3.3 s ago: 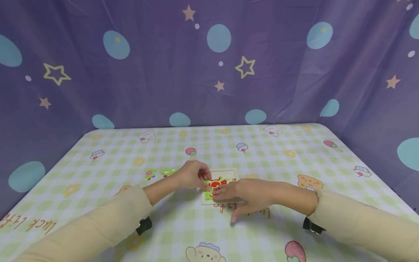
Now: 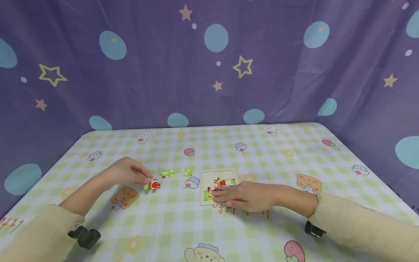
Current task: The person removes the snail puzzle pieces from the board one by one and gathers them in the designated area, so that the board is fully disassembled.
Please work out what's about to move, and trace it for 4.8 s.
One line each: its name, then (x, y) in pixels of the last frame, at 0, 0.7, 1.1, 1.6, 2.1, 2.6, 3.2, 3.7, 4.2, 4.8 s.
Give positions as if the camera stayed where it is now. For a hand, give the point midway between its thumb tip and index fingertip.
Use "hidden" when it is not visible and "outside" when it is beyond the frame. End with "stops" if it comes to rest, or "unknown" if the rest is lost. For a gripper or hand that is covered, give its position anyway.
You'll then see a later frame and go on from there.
green and red snail-head puzzle piece: (153, 186) (145, 189) stops
left hand: (146, 180) (138, 184) (138, 185) (138, 187) (137, 186) (156, 177) (201, 178) (213, 180) stops

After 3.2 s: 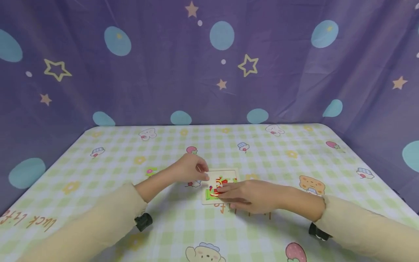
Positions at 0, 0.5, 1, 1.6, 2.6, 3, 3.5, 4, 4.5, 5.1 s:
red striped shell-center puzzle piece: (221, 183) (222, 185) (222, 185) (222, 185) (201, 182) (187, 185) (171, 187) (168, 188) stops
left hand: (203, 177) (215, 180) (217, 179) (216, 177) (195, 174) (181, 175) (168, 179) (163, 182) (163, 183) (163, 179)
right hand: (219, 202) (226, 199) stops

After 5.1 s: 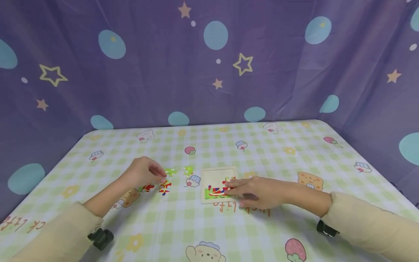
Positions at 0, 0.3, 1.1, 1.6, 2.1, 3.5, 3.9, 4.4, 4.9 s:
pale green and white puzzle piece: (230, 180) (230, 180) (230, 180) (228, 180) (228, 182) (223, 179) (206, 180) (190, 185) (189, 185)
left hand: (161, 180) (170, 173) (219, 178) (221, 181) (222, 180) (215, 175) (198, 175) (182, 181) (181, 182)

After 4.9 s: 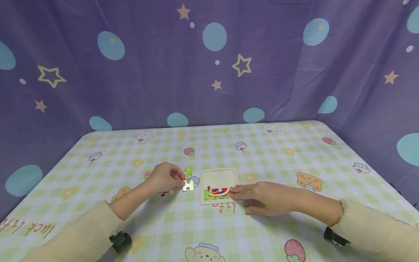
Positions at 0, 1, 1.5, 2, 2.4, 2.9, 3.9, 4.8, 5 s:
left hand: (180, 183) (179, 182) (191, 180) (207, 194) (207, 194) (206, 194) (205, 194) stops

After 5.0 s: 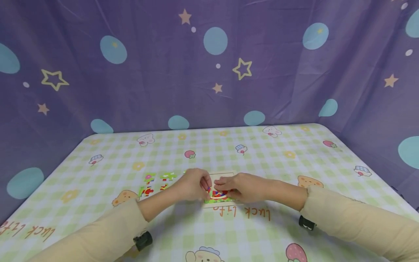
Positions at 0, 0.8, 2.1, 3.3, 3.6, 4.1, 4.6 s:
green corner puzzle piece with purple spot: (209, 195) (204, 192) (145, 207) (139, 209) (139, 209) (139, 209) hidden
left hand: (204, 194) (197, 186) (143, 199) (143, 189) (165, 184) (193, 185) (208, 192)

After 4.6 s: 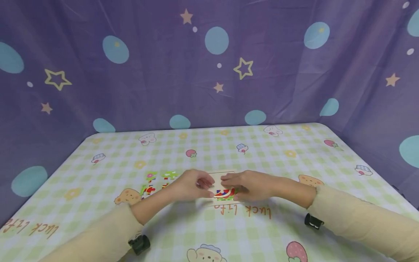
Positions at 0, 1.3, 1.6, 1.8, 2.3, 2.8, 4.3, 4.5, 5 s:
red, white and blue shell edge puzzle piece: (222, 194) (225, 194) (224, 193) (224, 194) (220, 192) (209, 191) (164, 204) (162, 204) (162, 201)
left hand: (209, 190) (219, 191) (219, 192) (219, 192) (213, 190) (202, 187) (160, 202) (157, 201) (157, 199)

